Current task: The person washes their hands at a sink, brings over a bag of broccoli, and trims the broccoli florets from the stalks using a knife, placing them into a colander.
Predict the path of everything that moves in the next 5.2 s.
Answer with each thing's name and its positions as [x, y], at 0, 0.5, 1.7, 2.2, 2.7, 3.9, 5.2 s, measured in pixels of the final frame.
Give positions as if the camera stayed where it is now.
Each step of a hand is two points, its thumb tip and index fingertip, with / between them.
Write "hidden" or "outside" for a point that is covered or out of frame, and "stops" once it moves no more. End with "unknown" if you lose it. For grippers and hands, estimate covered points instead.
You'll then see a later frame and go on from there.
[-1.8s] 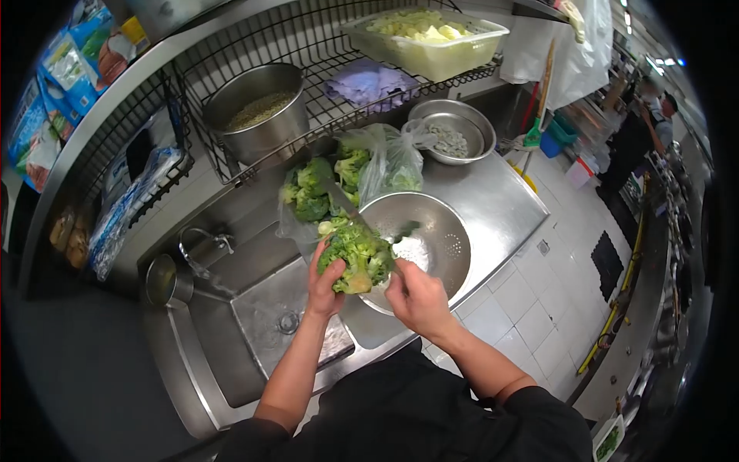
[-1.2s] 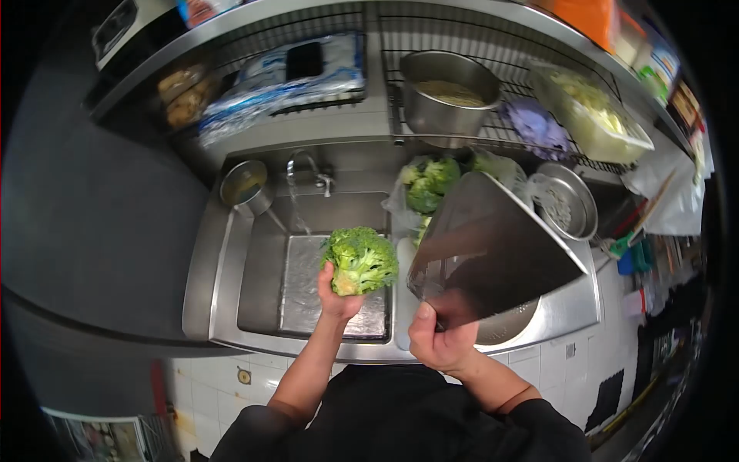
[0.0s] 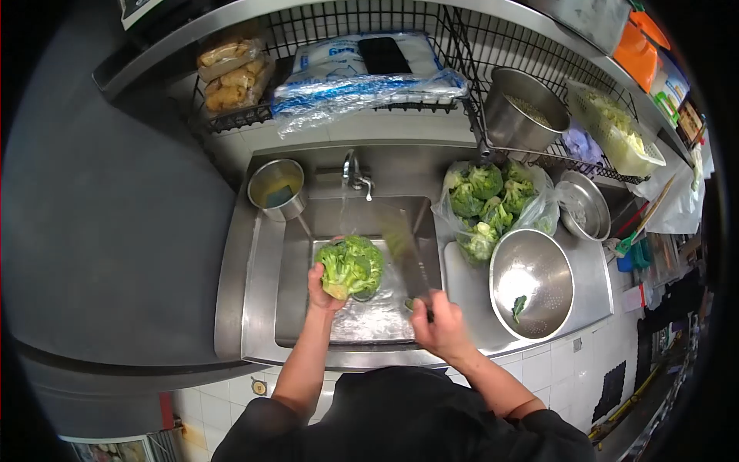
steel cleaver with wooden handle: [406, 254] [434, 228] [533, 251] [473, 227] [501, 255] [413, 235] [511, 241]
broccoli head: [350, 268] [386, 268] [400, 265] [360, 245] [386, 265] [399, 277] [490, 278]
left hand: [310, 258]/[338, 236] [357, 261]/[375, 231] [369, 254]/[395, 226] [301, 233]/[366, 205] [358, 249]/[389, 234] [382, 225]/[409, 239] [475, 241]/[499, 246]
right hand: [414, 303]/[421, 297] [428, 285]/[436, 277] [466, 305]/[477, 297] [461, 286]/[472, 283] [435, 307]/[443, 306] [423, 287]/[432, 284] [513, 300]/[523, 293]

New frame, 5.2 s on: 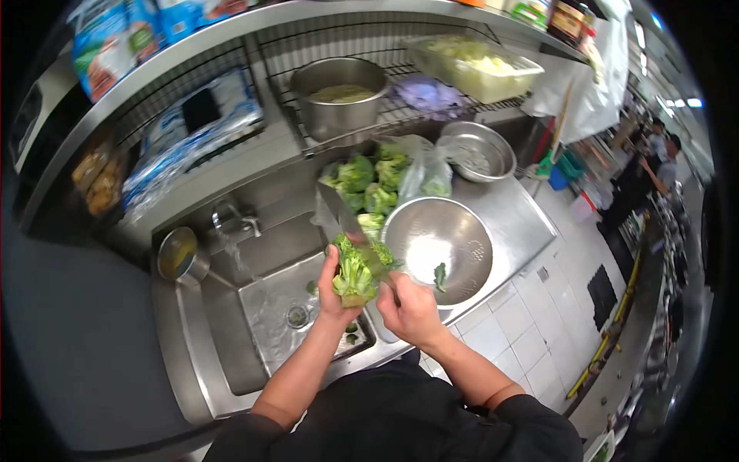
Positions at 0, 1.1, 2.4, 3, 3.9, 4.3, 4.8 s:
steel cleaver with wooden handle: [352, 231] [308, 262] [274, 276] [282, 250] [402, 260] [437, 217] [381, 252]
broccoli head: [358, 271] [269, 310] [263, 307] [264, 294] [387, 230] [415, 235] [298, 288]
left hand: [326, 243]/[354, 237] [228, 300]/[255, 283] [231, 282]/[248, 271] [236, 283]/[260, 268] [358, 230]/[361, 232] [402, 211]/[405, 214] [270, 274]/[289, 270]
right hand: [383, 286]/[388, 276] [306, 328]/[310, 315] [290, 311]/[291, 306] [307, 294]/[311, 286] [433, 296]/[433, 288] [453, 253]/[454, 243] [404, 290]/[406, 286]

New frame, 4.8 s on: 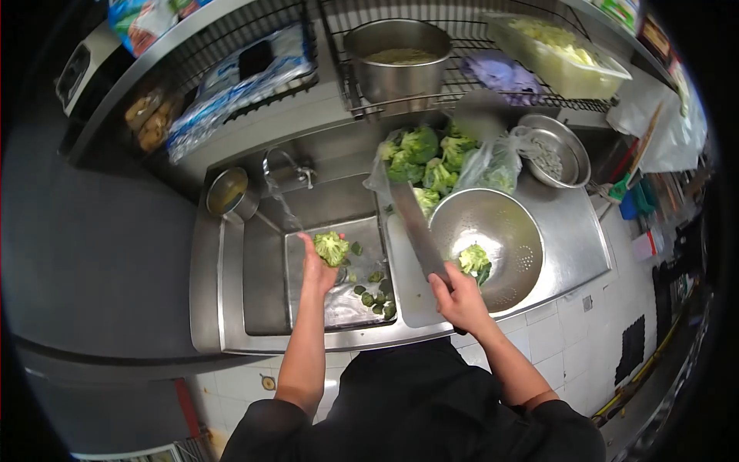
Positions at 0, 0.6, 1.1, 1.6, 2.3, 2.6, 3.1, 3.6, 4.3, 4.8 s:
steel cleaver with wooden handle: [419, 233] [340, 242] [337, 255] [324, 266] [325, 279] [304, 270] [366, 224] [297, 289] [272, 272] [278, 219]
broccoli head: [331, 248] [350, 274] [345, 270] [340, 267] [337, 261] [332, 253] [319, 274] [324, 275] [292, 268] [266, 266]
left hand: [306, 229]/[327, 228] [347, 263]/[349, 240] [351, 246]/[346, 235] [335, 254]/[330, 244] [331, 267]/[329, 251] [326, 259]/[322, 244] [326, 270]/[299, 250] [333, 294]/[313, 257] [303, 281]/[283, 249] [274, 269]/[271, 242]
right hand: [432, 279]/[436, 276] [379, 282]/[383, 251] unknown

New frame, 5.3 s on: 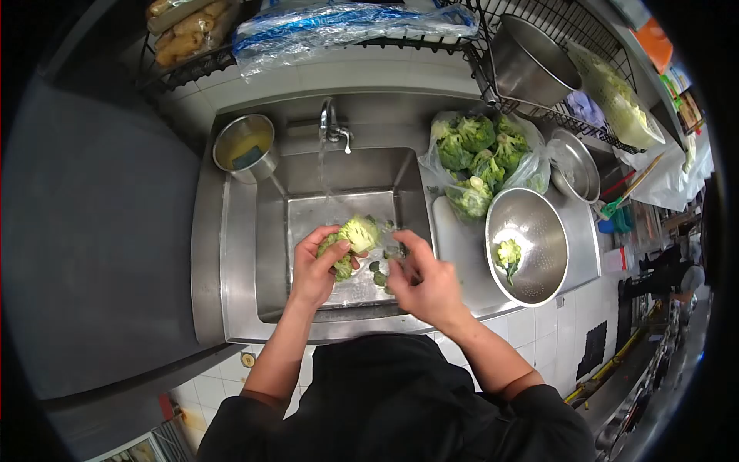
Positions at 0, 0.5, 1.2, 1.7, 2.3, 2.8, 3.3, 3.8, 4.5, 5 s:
steel cleaver with wooden handle: [387, 239] [345, 239] [366, 197] [372, 215] [365, 211] [463, 224] [553, 273] [519, 251] [519, 234] [485, 203]
broccoli head: [349, 244] [354, 251] [342, 262] [341, 241] [386, 254] hidden hidden hidden hidden hidden
broccoli head: [476, 132] [476, 132] [476, 132] [476, 132] [476, 132] [476, 132] [480, 126] [342, 265] [400, 265] [378, 250]
left hand: [346, 241]/[347, 228] [347, 245]/[344, 238] [339, 248]/[345, 237] [333, 237]/[336, 224] [395, 265]/[377, 235] [406, 210]/[400, 192] [486, 140]/[484, 104] [321, 266]/[341, 244] [383, 292]/[393, 229] [354, 271]/[376, 211]
right hand: [391, 269]/[398, 235] [386, 284]/[387, 237] [376, 259]/[385, 233] [388, 269]/[390, 243] [389, 269]/[401, 238] [466, 274]/[468, 249] [547, 308]/[545, 298] [529, 294]/[527, 278] [494, 308]/[507, 288] [485, 276]/[489, 260]

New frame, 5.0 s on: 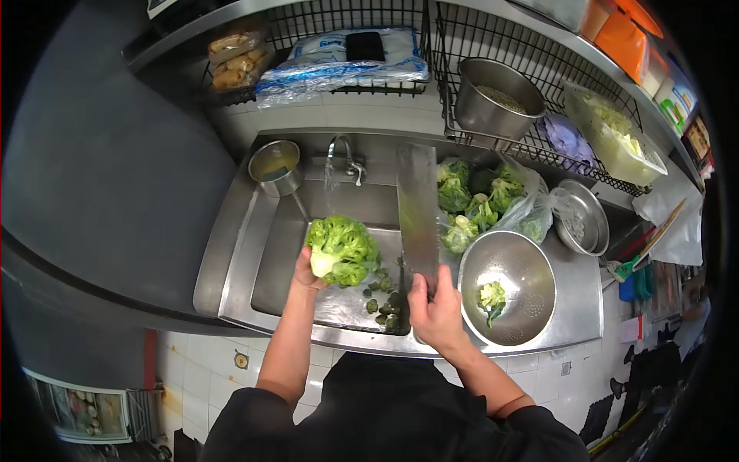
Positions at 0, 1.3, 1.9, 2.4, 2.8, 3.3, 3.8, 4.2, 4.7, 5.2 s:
steel cleaver with wooden handle: [418, 214] [403, 214] [382, 206] [372, 261] [407, 211] [428, 200] [355, 208] [377, 218] [382, 229] [352, 229]
broccoli head: [341, 251] [341, 249] [348, 259] [343, 269] [347, 269] [345, 274] [354, 279] [352, 276] [323, 247] [350, 258]
left hand: [306, 251]/[344, 219] [298, 246]/[338, 215] [309, 258]/[346, 227] [312, 256]/[349, 222] [315, 263]/[357, 230] [298, 240]/[367, 235] [315, 252]/[372, 239] [314, 230]/[373, 236] [287, 232]/[331, 222] [324, 249]/[340, 219]
right hand: [413, 278]/[419, 265] [391, 292]/[404, 269] [382, 277]/[388, 256] [382, 307]/[391, 281] [396, 305]/[410, 282] [415, 303]/[426, 274] [378, 283]/[381, 261] [396, 290]/[403, 267] [398, 290]/[402, 274] [382, 294]/[384, 274]

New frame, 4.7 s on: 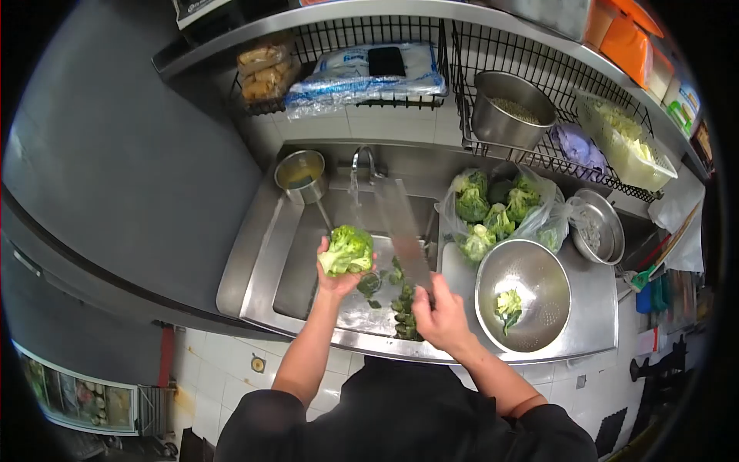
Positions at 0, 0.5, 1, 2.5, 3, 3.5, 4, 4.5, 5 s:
steel cleaver with wooden handle: [403, 233] [375, 232] [372, 230] [375, 213] [409, 193] [327, 225] [348, 232] [384, 220] [393, 201]
broccoli head: [346, 252] [371, 262] [379, 264] [372, 272] [358, 259] [367, 267] [371, 281] [375, 283] [348, 266]
left hand: [312, 237]/[355, 228] [348, 251]/[363, 224] [356, 255]/[368, 228] [346, 252]/[376, 238] [326, 238]/[360, 224] [347, 215]/[385, 234] [355, 228]/[376, 237] [355, 240]/[393, 244] [330, 239]/[356, 242]
right hand: [417, 291]/[420, 277] [401, 293]/[403, 274] [404, 290]/[406, 271] [394, 272]/[399, 256] [417, 250]/[421, 238] [394, 284]/[396, 268] [394, 281]/[398, 267] [395, 276]/[400, 265] [405, 250]/[410, 246]

